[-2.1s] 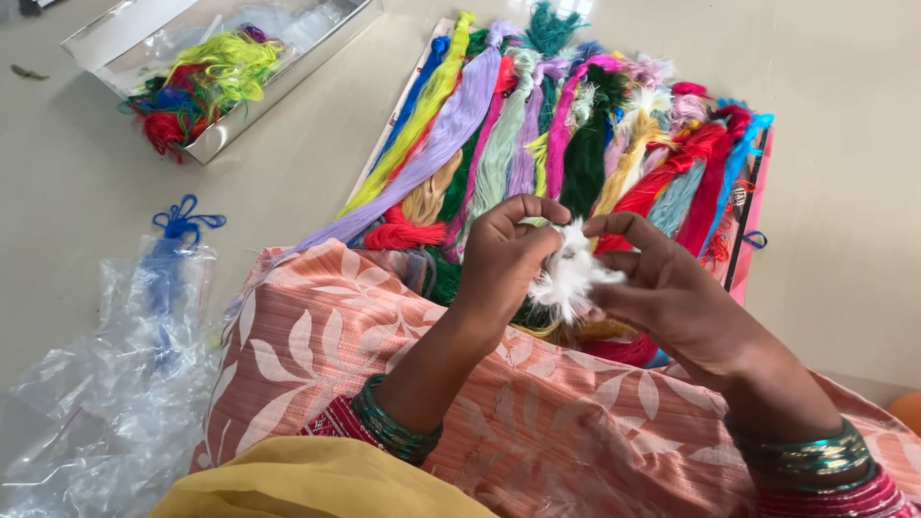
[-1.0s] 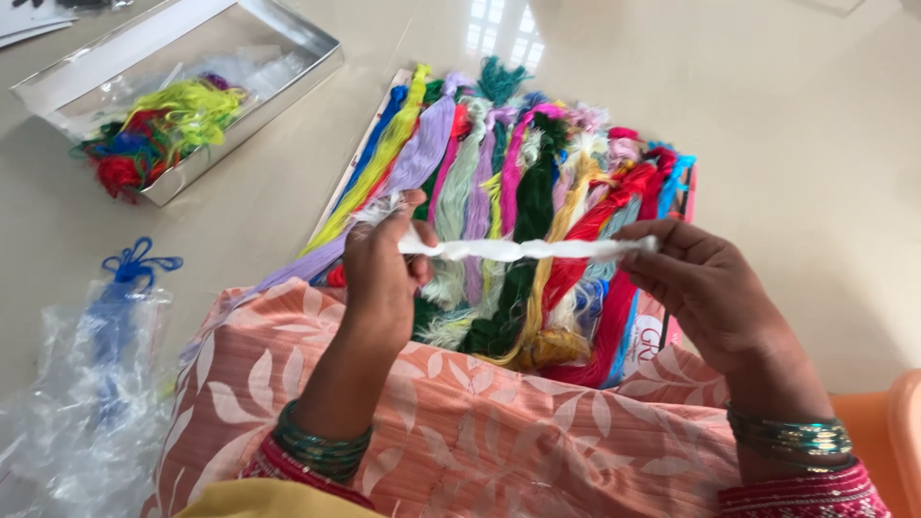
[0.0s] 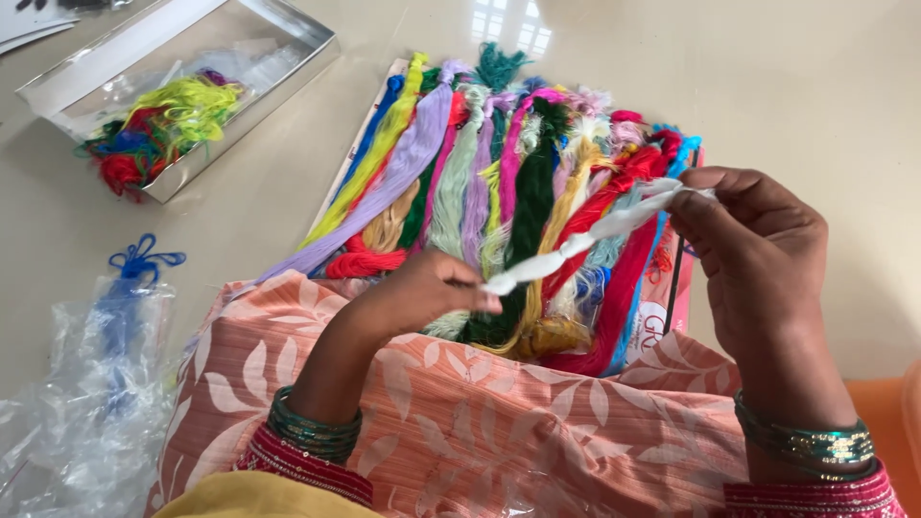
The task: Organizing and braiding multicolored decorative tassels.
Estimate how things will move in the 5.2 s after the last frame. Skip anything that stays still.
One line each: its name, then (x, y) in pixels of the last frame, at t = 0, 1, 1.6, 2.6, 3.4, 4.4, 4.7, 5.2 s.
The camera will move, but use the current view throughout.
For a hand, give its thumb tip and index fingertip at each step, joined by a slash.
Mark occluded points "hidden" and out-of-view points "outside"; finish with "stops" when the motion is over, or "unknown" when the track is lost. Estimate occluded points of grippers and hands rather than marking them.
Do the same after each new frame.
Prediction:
white thread tassel: (573, 248) (546, 263) (499, 262) (530, 250) (523, 269) (502, 284) (497, 284) (515, 282)
left hand: (491, 303)/(485, 309) (454, 228)/(466, 253) (464, 234)/(485, 259) (526, 267)/(511, 244) (522, 271)/(515, 262) (510, 291)/(491, 280) (513, 293)/(487, 286) (513, 286)/(501, 281)
right hand: (692, 197)/(689, 179) (657, 271)/(645, 291) (616, 276)/(600, 277) (554, 256)/(542, 249) (545, 263)/(526, 255) (518, 300)/(532, 290) (514, 311)/(512, 279) (524, 298)/(538, 293)

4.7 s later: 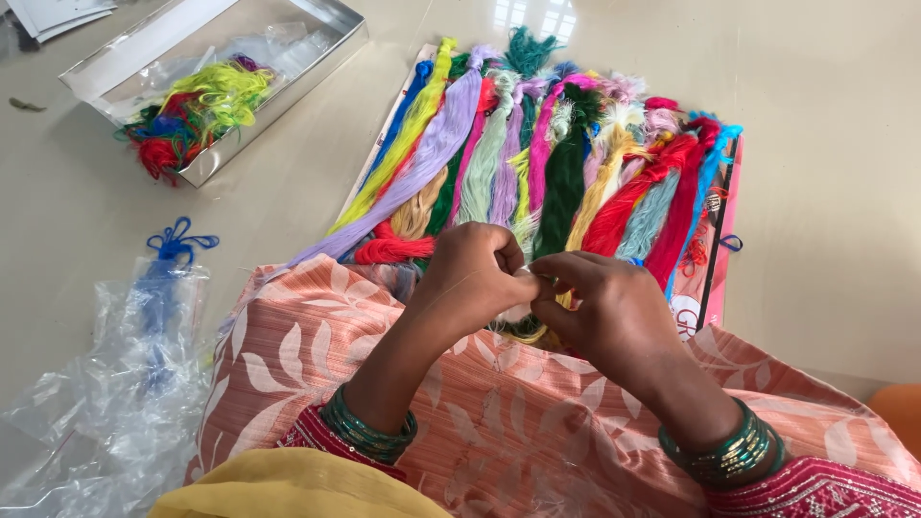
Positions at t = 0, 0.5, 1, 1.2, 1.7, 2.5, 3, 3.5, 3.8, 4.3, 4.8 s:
white thread tassel: (524, 273) (542, 272) (555, 264) (548, 265) (543, 282) (549, 275) (543, 269) (546, 253) (540, 243) (553, 270) (619, 227)
left hand: (540, 283)/(513, 275) (540, 276)/(528, 271) (547, 260)/(550, 268) (543, 267)/(542, 269) (541, 278)/(530, 284) (536, 255)/(533, 277) (528, 256)/(526, 269) (509, 225)/(523, 228) (493, 214)/(501, 222) (535, 265)/(536, 194) (516, 263)/(527, 272)
right hand: (541, 301)/(540, 268) (552, 288)/(567, 282) (568, 267)/(571, 262) (558, 275)/(567, 262) (566, 270)/(559, 235) (577, 261)/(566, 256) (562, 280)/(559, 254) (599, 234)/(560, 224) (583, 247)/(551, 233) (590, 248)/(566, 260) (720, 197)/(697, 207)

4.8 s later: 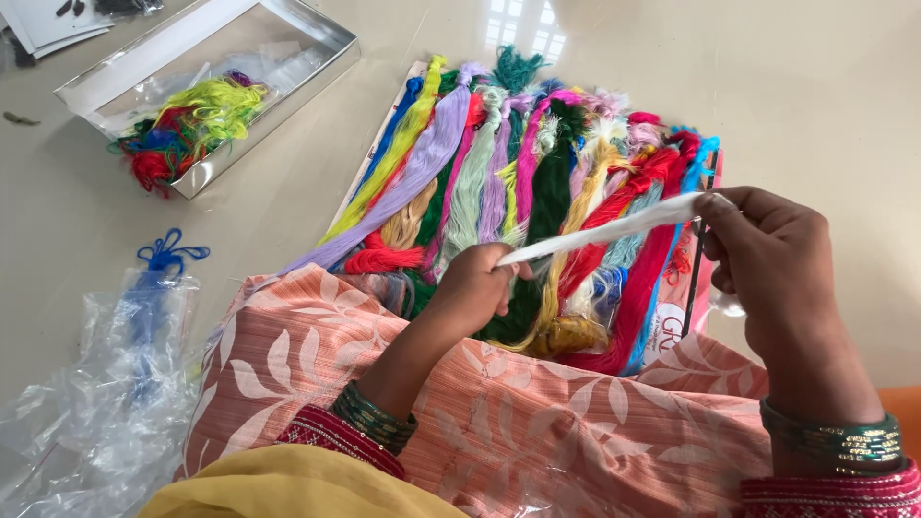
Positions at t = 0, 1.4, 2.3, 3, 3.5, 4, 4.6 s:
white thread tassel: (612, 230) (547, 261) (545, 267) (548, 260) (536, 269) (544, 272) (556, 252)
left hand: (511, 267)/(523, 276) (540, 266)/(543, 279) (535, 251)/(546, 250) (534, 255)/(547, 258) (530, 246)/(531, 257) (538, 243)/(542, 262) (546, 266)/(536, 247)
right hand: (708, 200)/(687, 211) (575, 259)/(561, 271) (566, 276)/(554, 285) (573, 277)/(560, 254) (545, 283)/(548, 260) (555, 279)/(560, 283) (557, 270)/(570, 277)

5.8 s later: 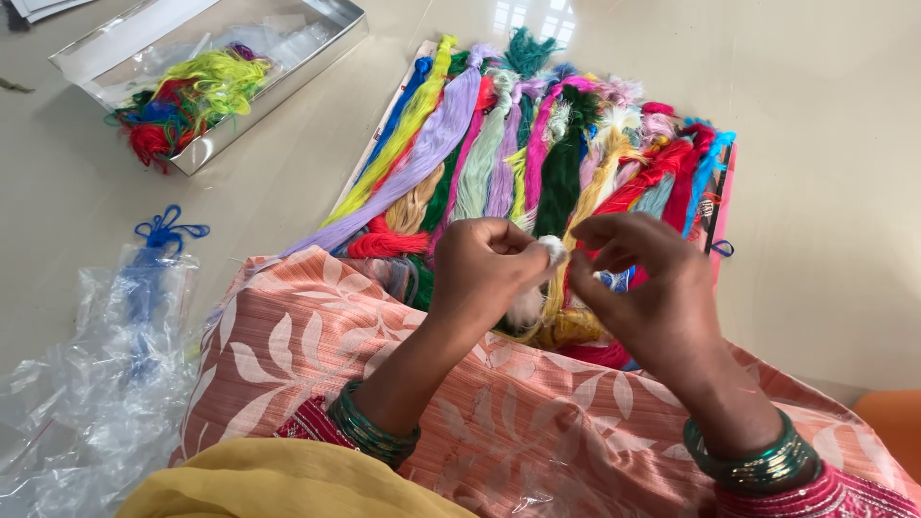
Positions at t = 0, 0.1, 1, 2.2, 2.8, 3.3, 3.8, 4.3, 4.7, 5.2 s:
white thread tassel: (550, 253) (548, 251) (558, 261) (570, 273) (570, 274) (562, 260) stops
left hand: (551, 247)/(541, 253) (550, 250)/(538, 255) (548, 249)/(551, 254) (554, 248)/(563, 269) (558, 259)/(564, 274) (551, 249)/(558, 257) (547, 246)/(551, 261) (549, 250)/(546, 266) (548, 252)/(543, 269) (552, 250)/(554, 268)
right hand: (577, 256)/(582, 233) (560, 271)/(563, 238) (578, 259)/(576, 257) (589, 246)/(584, 241) (587, 248)/(581, 246) (584, 248)/(578, 246) (606, 229)/(595, 228) (567, 266)/(559, 236) (569, 268)/(566, 248) (582, 253)/(579, 243)

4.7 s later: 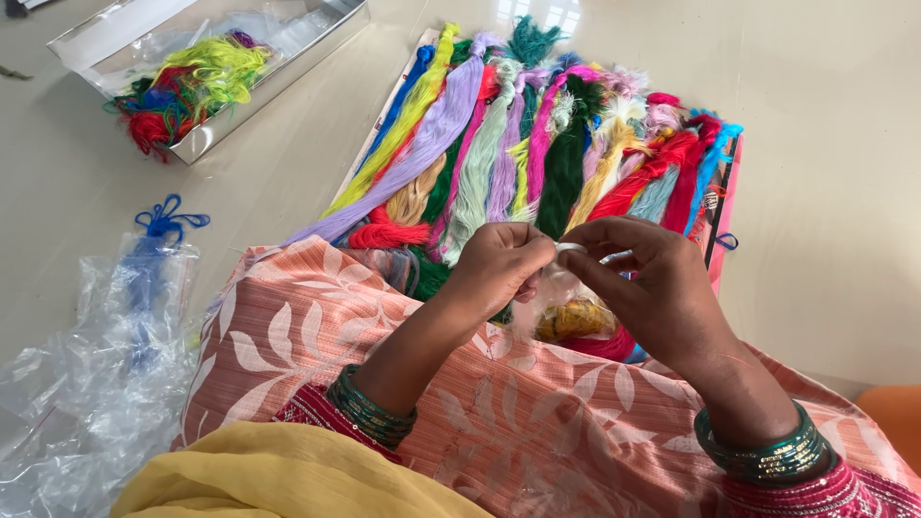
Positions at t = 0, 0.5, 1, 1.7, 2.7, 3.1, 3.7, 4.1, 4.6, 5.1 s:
white thread tassel: (566, 252) (568, 252) (557, 250) (559, 249) (561, 248) (547, 256) (586, 243) (597, 229) (531, 235) (549, 254)
left hand: (551, 245)/(545, 262) (555, 243)/(557, 262) (546, 243)/(549, 242) (539, 235)/(539, 255) (544, 227)/(555, 242) (533, 213)/(547, 221) (545, 235)/(552, 242) (530, 223)/(535, 238) (539, 225)/(547, 231) (540, 239)/(548, 254)
right hand: (572, 261)/(569, 241) (585, 246)/(582, 236) (575, 246)/(574, 237) (599, 243)/(586, 202) (587, 245)/(584, 230) (586, 268)/(572, 259) (626, 228)/(626, 239) (713, 213)/(704, 194) (629, 235)/(623, 216) (616, 237)/(579, 218)

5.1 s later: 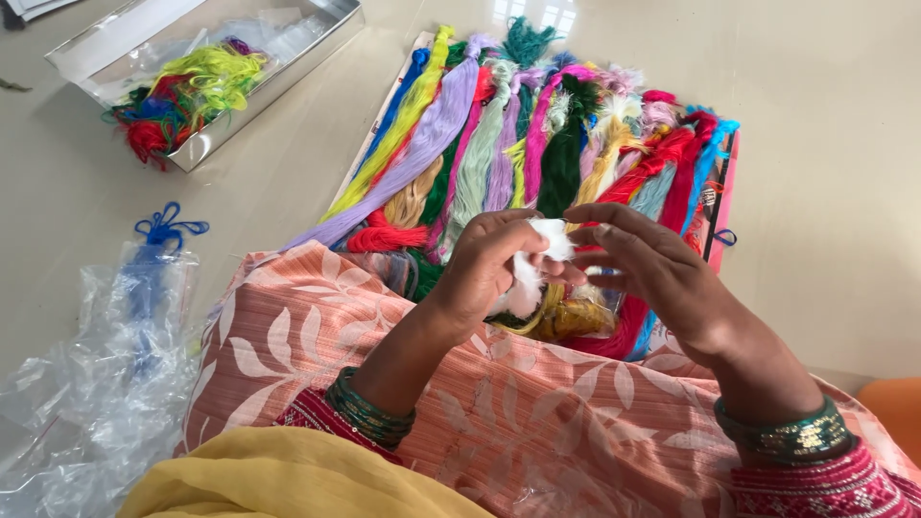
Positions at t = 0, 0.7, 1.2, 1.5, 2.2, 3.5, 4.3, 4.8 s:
white thread tassel: (543, 250) (543, 256) (568, 254) (634, 252) (578, 214) (724, 162) (598, 207) (576, 221)
left hand: (534, 236)/(542, 251) (509, 242)/(547, 246) (529, 250)/(545, 261) (544, 235)/(554, 222) (577, 230)/(589, 206) (617, 329)/(574, 208) (544, 323)/(534, 321) (551, 293)/(528, 287)
right hand: (608, 232)/(571, 214) (605, 225)/(582, 215) (616, 220)/(611, 192) (684, 203)/(660, 163) (616, 196)/(601, 176) (854, 12)/outside (675, 76)/(683, 75) outside

